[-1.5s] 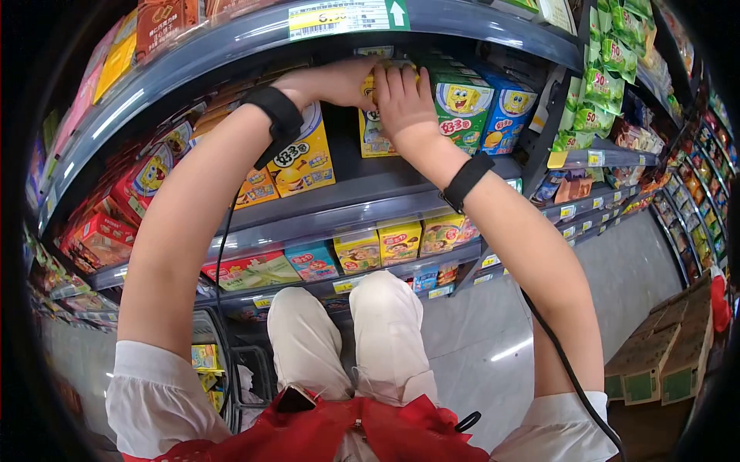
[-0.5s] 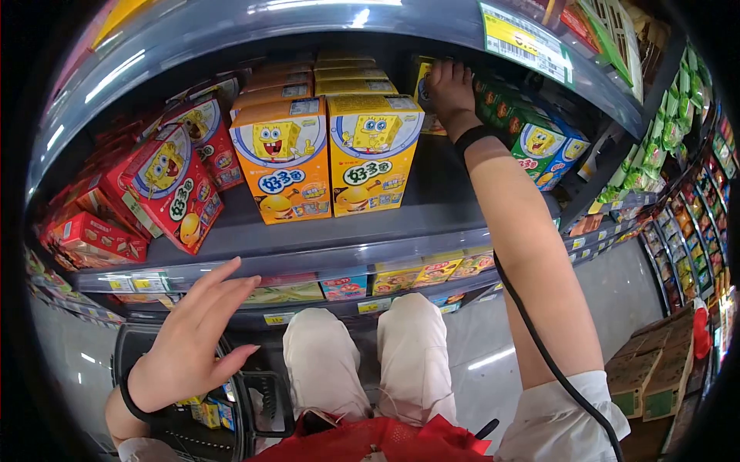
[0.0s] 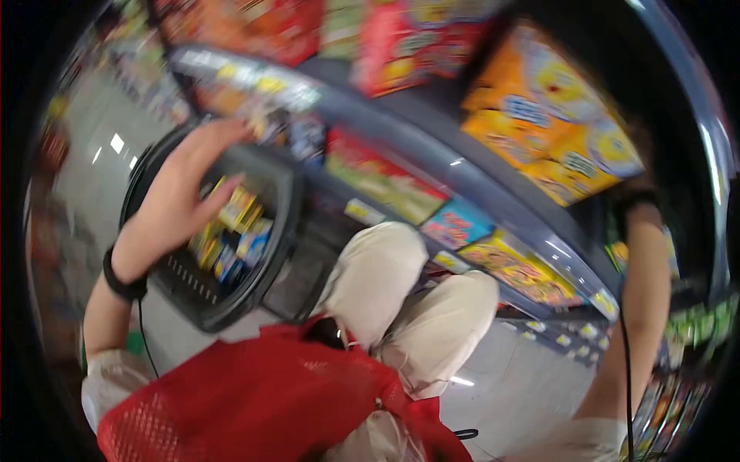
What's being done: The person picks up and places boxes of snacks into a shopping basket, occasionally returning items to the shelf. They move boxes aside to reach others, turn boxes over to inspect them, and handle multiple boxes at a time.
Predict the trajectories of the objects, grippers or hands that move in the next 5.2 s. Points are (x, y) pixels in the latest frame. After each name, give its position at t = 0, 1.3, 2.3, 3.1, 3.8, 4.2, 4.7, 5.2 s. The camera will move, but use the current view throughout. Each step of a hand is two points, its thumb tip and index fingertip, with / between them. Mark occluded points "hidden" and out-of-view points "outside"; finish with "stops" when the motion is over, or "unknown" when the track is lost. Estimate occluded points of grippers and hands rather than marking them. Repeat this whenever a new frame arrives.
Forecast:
yellow and blue snack box: hidden (232, 207) (649, 268) (632, 211) (615, 164) (613, 156) (683, 222) (683, 222)
yellow and blue snack box: hidden (215, 178) (649, 201) (625, 177) (601, 181) (581, 177) (604, 221) (649, 237)
left hand: (229, 181)/(249, 131) (214, 180)/(230, 182) (624, 243)/(641, 150) (579, 180)/(585, 110) (552, 197)/(559, 124) (526, 199)/(544, 124) (559, 240)/(582, 169) (614, 252)/(641, 214)
right hand: (623, 150)/(627, 146) (494, 288)/(496, 285) (648, 293)/(673, 239) (621, 206)/(668, 202) (627, 161)/(643, 146) (622, 157)/(642, 139) (649, 238)/(687, 218) (637, 244)/(677, 234)

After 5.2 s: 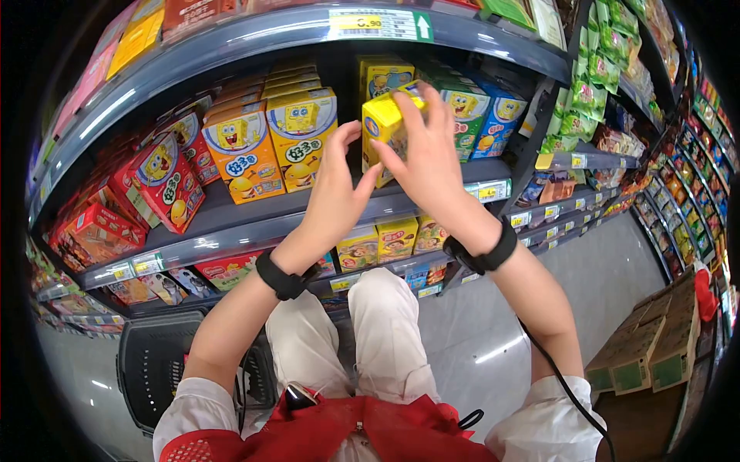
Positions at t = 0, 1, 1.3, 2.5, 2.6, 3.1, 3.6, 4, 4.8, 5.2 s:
yellow and blue snack box: (387, 127) (403, 92) (391, 92) stops
yellow and blue snack box: hidden hidden hidden hidden hidden (164, 371) (164, 371) (177, 375) (172, 366) (150, 319)
yellow and blue snack box: hidden hidden hidden hidden hidden (184, 394) (194, 398) (193, 389) (169, 356) (145, 329)
left hand: (373, 171)/(356, 126) (317, 236)/(306, 189) (306, 246)/(296, 198) (147, 292)/(137, 273) (123, 307)/(118, 295) (172, 384)/(182, 384) (186, 395)/(193, 395) (189, 390)/(198, 391) (173, 365)/(175, 368) (169, 372)/(149, 353)
right hand: (382, 144)/(400, 95) (364, 91)/(360, 68) (351, 101)/(343, 86) (390, 141)/(396, 140) (387, 137)/(391, 135) (262, 309)/(257, 297) (258, 300)/(255, 290) (275, 305)/(273, 294) (286, 319)/(289, 306) (227, 344)/(188, 286)

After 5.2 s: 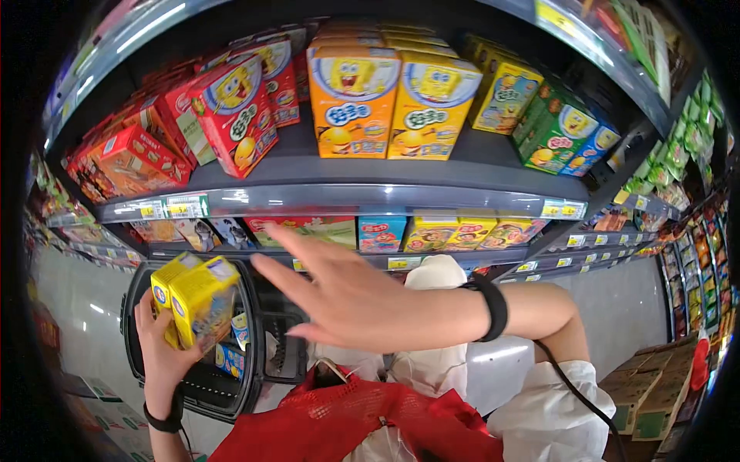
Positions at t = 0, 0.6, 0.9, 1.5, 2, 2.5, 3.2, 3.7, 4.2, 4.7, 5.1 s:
yellow and blue snack box: (208, 303) (579, 177) (525, 120) (520, 84) (557, 90) (557, 90) (557, 90) (557, 90) hidden hidden hidden
yellow and blue snack box: (173, 286) (463, 154) (492, 189) (510, 151) (526, 119) (536, 126) (524, 124) stops
row of yellow SpongeBob snack boxes: (431, 110) (431, 110) (431, 110) (431, 110) (431, 110) (431, 110) (431, 110) (431, 110) (431, 110) (420, 99) (486, 102)
row of orange SpongeBob snack boxes: (353, 104) (353, 104) (353, 104) (353, 104) (353, 104) (353, 104) (353, 104) (353, 104) (353, 104) (355, 103) (411, 107)
left hand: (195, 340)/(174, 316) (398, 232)/(439, 202) (420, 246)/(466, 241) (471, 195)/(498, 184) (504, 144)/(530, 123) (510, 165)/(530, 132) (506, 151)/(486, 119) (500, 148)/(487, 122) (395, 108)/(364, 58) (312, 69)/(345, 74) (367, 70)/(400, 79)
right hand: (300, 330)/(265, 256) (570, 186)/(601, 147) (513, 109)/(541, 92) (523, 95)/(524, 77) (605, 178)/(615, 155) (585, 223)/(596, 200) (580, 141)/(606, 156) (576, 140)/(604, 156) (568, 183)/(594, 170) (407, 141)/(453, 73) (427, 147)/(462, 86)

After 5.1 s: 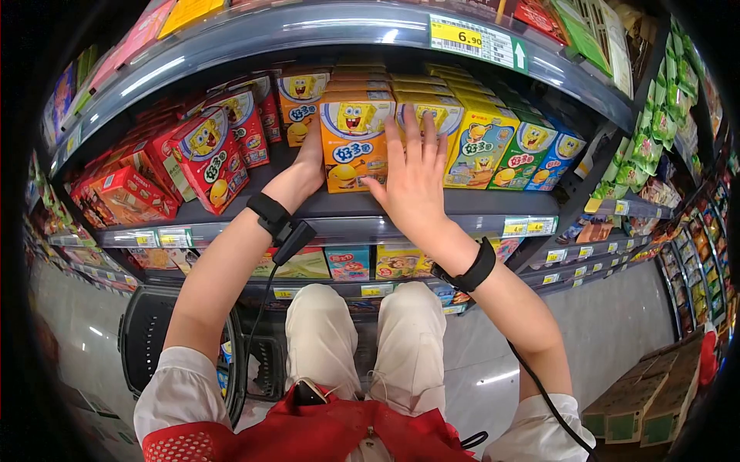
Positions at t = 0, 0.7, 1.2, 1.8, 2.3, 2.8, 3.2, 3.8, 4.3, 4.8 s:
orange SpongeBob snack box: (302, 104) (297, 103) (300, 97) (305, 95) (314, 84) (310, 81) (307, 82) hidden hidden hidden
left hand: (318, 112)/(351, 117) (274, 92)/(293, 91) (301, 99)/(297, 106) (302, 98)/(303, 98) (297, 80)/(324, 83) (290, 80)/(311, 85) (290, 81)/(309, 86) (297, 81)/(314, 87) (306, 62)/(322, 68) (201, 114)/(210, 91)
right hand: (369, 180)/(391, 120) (442, 208)/(482, 157) (463, 259)/(501, 212) (462, 283)/(499, 239) (472, 293)/(506, 251) unknown

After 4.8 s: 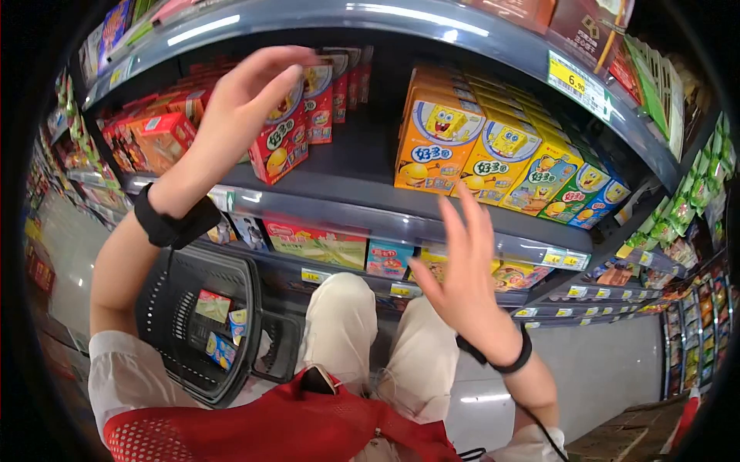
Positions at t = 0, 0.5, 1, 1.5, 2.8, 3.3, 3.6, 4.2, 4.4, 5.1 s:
pair of red SpongeBob snack boxes: (279, 133) (287, 127) (308, 117) (336, 137) (379, 100) (365, 103) (263, 176) (158, 303) (186, 310) (203, 326)
left hand: (296, 73)/(306, 53) (280, 139)/(267, 117) (286, 151)/(283, 125) (317, 163)/(292, 116) (379, 122)/(372, 100) (368, 97)/(348, 75) (237, 151)/(261, 143) (150, 291)/(159, 292) (175, 297)/(187, 298) (195, 323)/(183, 333)
right hand: (414, 262)/(441, 198) (297, 118)/(285, 73) (294, 116)/(301, 60) (330, 132)/(329, 89) (465, 292)/(467, 213) (438, 298)/(433, 214) (343, 272)/(347, 180) (244, 342)/(228, 309) (283, 336)/(263, 311) (285, 333)/(265, 310)

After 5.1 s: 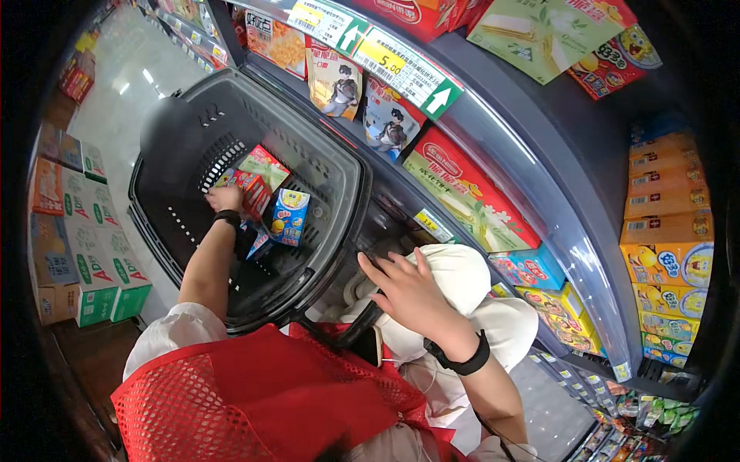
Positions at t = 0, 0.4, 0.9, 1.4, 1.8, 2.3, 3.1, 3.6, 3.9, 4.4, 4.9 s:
pair of red SpongeBob snack boxes: (615, 62) (615, 62) (615, 62) (615, 41) (679, 137) (666, 150) hidden (241, 233) (254, 208) (316, 271) (316, 271)
left hand: (232, 183)/(212, 190) (285, 115)/(287, 119) (668, 203)/(700, 186) (650, 43)/(654, 16) unknown
right hand: (374, 295)/(363, 256) (369, 297)/(363, 256) (387, 314)/(389, 272) (496, 399)/(509, 378) (497, 387)/(513, 367) (528, 397)/(547, 374) (632, 328)/(726, 301) (377, 327)/(405, 254) (388, 328)/(406, 272) (497, 366)/(526, 326) (528, 390)/(557, 364)

